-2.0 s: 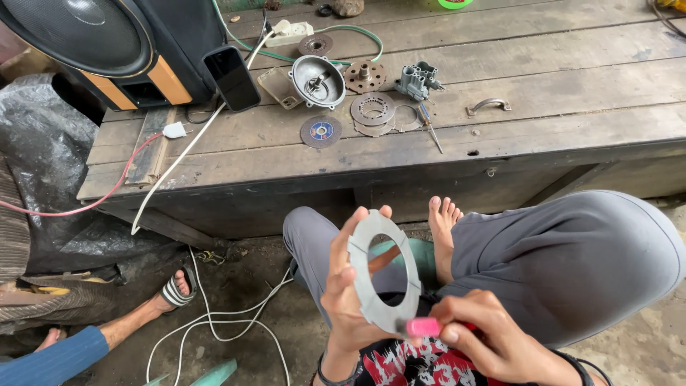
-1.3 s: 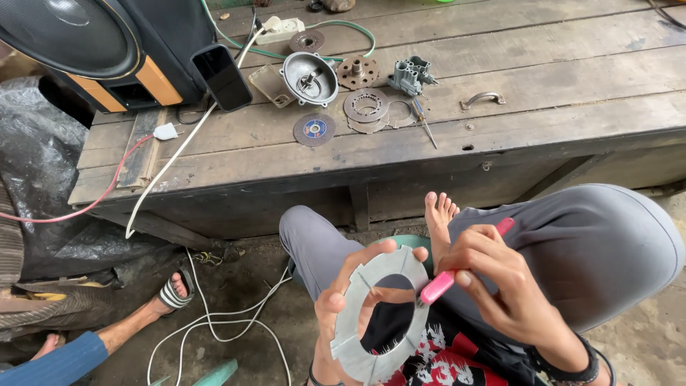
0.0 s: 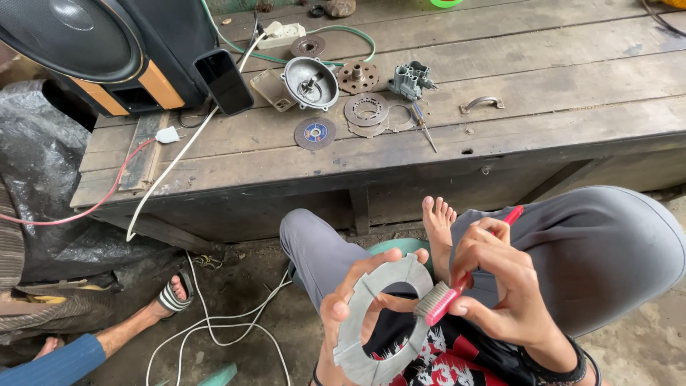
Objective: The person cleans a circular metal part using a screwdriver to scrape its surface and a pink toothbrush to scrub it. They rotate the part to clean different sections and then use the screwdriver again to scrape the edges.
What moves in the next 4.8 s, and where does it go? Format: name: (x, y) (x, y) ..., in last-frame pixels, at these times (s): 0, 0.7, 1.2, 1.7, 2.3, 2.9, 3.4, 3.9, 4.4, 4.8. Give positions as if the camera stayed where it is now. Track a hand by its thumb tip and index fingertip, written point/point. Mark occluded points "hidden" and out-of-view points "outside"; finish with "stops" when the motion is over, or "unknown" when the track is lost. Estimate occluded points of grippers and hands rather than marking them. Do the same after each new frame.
grey ring-shaped metal clutch plate: (384, 317) (380, 339) (394, 341) (407, 340) (438, 336) (421, 318) (416, 319) (413, 316) (403, 300) (412, 305)
pink toothbrush: (472, 266) (505, 250) (509, 256) (521, 261) (529, 212) (501, 178) (480, 204) (528, 170) (529, 165) (522, 162)
left hand: (345, 312)/(394, 256) (337, 281)/(404, 274) (403, 347)/(390, 303) (425, 358)/(430, 299) (386, 359)/(453, 330) (383, 331)/(451, 317) (379, 325)/(433, 328) (375, 325)/(443, 316) (346, 318)/(426, 247) (370, 345)/(430, 256)
right hand: (446, 300)/(461, 290) (470, 287)/(485, 276) (457, 304)/(480, 286) (460, 320)/(487, 297) (472, 316)/(484, 283) (463, 300)/(472, 259) (458, 310)/(451, 262) (456, 286)/(465, 244) (457, 261)/(487, 219) (469, 269)/(496, 229)

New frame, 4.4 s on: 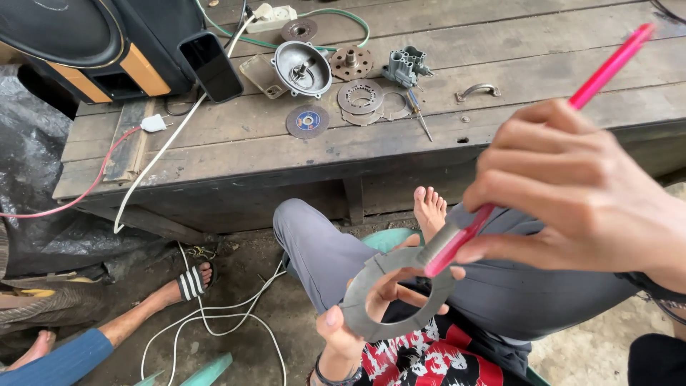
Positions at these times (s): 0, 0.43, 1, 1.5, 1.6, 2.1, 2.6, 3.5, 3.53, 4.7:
grey ring-shaped metal clutch plate: (399, 294) (409, 299) (411, 316) (401, 330) (402, 327) (417, 317) (425, 312) (420, 294) (418, 294) (354, 295)
pink toothbrush: (531, 155) (523, 152) (496, 187) (532, 160) (530, 167) (487, 194) (497, 189) (497, 189) (490, 196) (443, 304)
left hand: (341, 313)/(423, 240) (366, 341)/(427, 250) (377, 366)/(438, 273) (352, 376)/(414, 286) (358, 373)/(416, 283) (389, 374)/(438, 267) (406, 371)/(450, 263) (402, 350)/(440, 244) (402, 349)/(438, 243) (356, 360)/(326, 243)
right hand: (455, 255)/(486, 211) (467, 262)/(495, 222) (458, 295)/(467, 252) (470, 274)/(492, 236) (472, 280)/(494, 243) (450, 301)/(462, 254) (451, 312)/(467, 268) (429, 308)/(450, 274) (425, 314)/(447, 282) (442, 307)/(441, 303)

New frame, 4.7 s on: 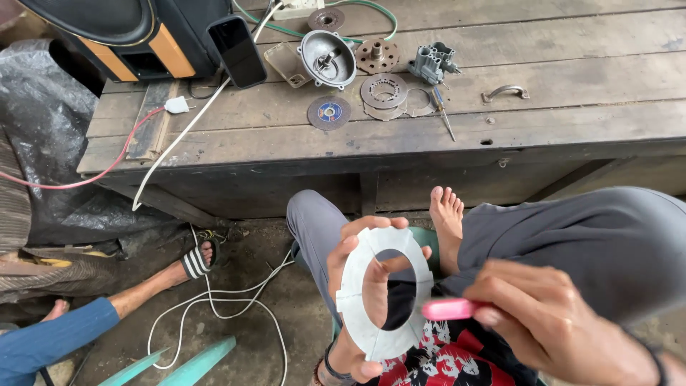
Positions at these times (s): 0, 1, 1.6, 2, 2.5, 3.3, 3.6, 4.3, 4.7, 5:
grey ring-shaped metal clutch plate: (385, 293) (378, 294) (367, 297) (370, 274) (360, 264) (366, 300) (385, 302) (386, 304) (426, 324) (420, 317)
pink toothbrush: (472, 309) (456, 325) (451, 325) (438, 313) (428, 322) (486, 265) (470, 282) (516, 280) (579, 248) (538, 202)
left hand: (384, 359)/(358, 237) (413, 355)/(342, 268) (337, 283)/(351, 230) (311, 300)/(378, 215) (302, 285)/(369, 209) (307, 330)/(396, 255) (319, 335)/(409, 259) (332, 337)/(415, 255) (366, 355)/(464, 288) (383, 352)/(464, 277)
right hand: (471, 311)/(469, 307) (446, 331)/(456, 350) (444, 328)/(453, 338) (429, 316)/(440, 328) (417, 322)/(425, 332) (445, 281)/(463, 283) (430, 301)/(458, 297) (476, 326)/(488, 284) (479, 312)/(525, 264) (461, 301)/(484, 254)

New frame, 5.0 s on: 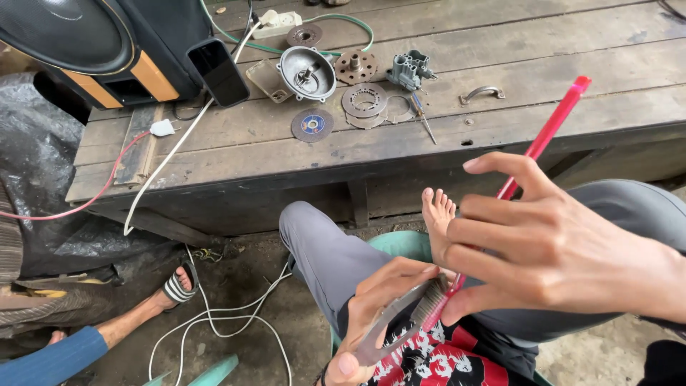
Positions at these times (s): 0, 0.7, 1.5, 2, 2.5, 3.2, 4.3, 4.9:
grey ring-shaped metal clutch plate: (397, 322) (391, 335) (390, 329) (387, 330) (413, 310) (419, 315) (340, 290) (331, 284)
pink toothbrush: (501, 202) (550, 194) (513, 215) (547, 219) (542, 209) (543, 196) (422, 60) (374, 127)
left hand: (359, 359)/(439, 279) (356, 355)/(428, 293) (344, 356)/(429, 291) (333, 362)/(428, 290) (381, 342)/(452, 271) (383, 349)/(455, 282) (272, 308)/(347, 224) (268, 296)/(335, 223)
right hand: (437, 303)/(455, 255) (450, 285)/(481, 250) (428, 309)/(463, 286) (463, 300)/(497, 254) (443, 308)/(475, 274) (447, 300)/(481, 264) (412, 83)/(401, 82) (382, 134)/(380, 124)

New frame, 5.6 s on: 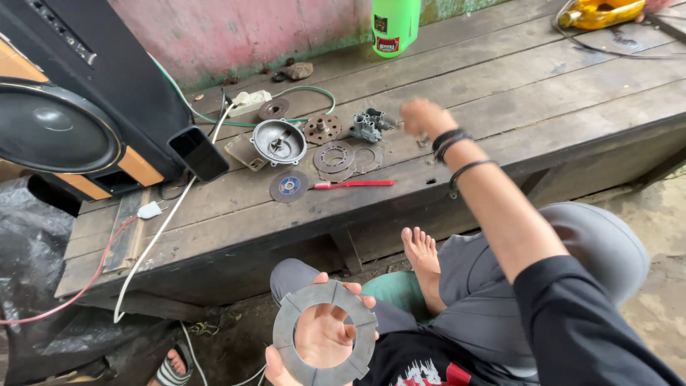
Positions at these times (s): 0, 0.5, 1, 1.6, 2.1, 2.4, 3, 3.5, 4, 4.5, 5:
grey ring-shaped metal clutch plate: (324, 336) (369, 333) (382, 336) stops
blue-handled screwdriver: (456, 131) (528, 97) (493, 330) (479, 347) (498, 338) (499, 329) (493, 326) (489, 319) (485, 324) stops
left hand: (272, 347)/(324, 275) (379, 369)/(341, 281) (405, 348)/(355, 316) (395, 341)/(359, 312) (400, 347)/(363, 318) (403, 345)/(369, 325) (403, 341)/(368, 321) (401, 344)/(361, 315) (405, 343)/(366, 319) (406, 341)/(368, 323) (405, 339)/(370, 323)
right hand: (417, 128)/(417, 128) (454, 130)/(479, 123) (461, 308)/(444, 294) (423, 316)/(429, 307) (427, 314)/(436, 309) (437, 296)/(452, 311) (430, 304)/(435, 309) (435, 305)/(438, 300) (428, 308)/(446, 309) (427, 301)/(446, 305) (426, 301)/(445, 306)

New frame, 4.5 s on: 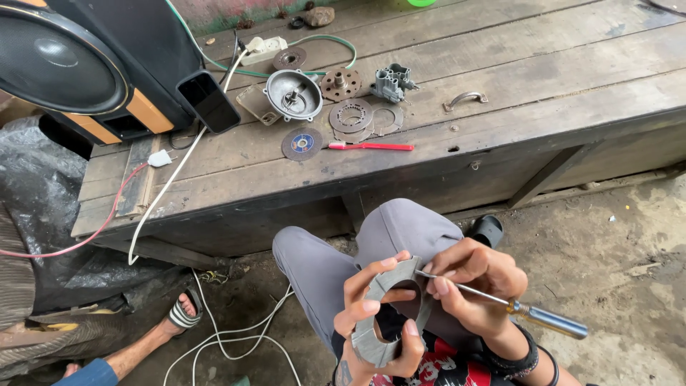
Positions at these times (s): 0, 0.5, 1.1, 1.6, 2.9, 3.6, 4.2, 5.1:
blue-handled screwdriver: (502, 302) (501, 303) (505, 299) (505, 300) (486, 331) stops
left hand: (412, 319)/(370, 302) (412, 317)/(372, 302) (414, 316)/(374, 303) (414, 315)/(374, 303) (420, 309)/(385, 268) stops
right hand: (438, 279)/(459, 284) (437, 279)/(457, 285) (437, 275)/(459, 282) (439, 274)/(460, 282) (414, 302)/(439, 308) stops

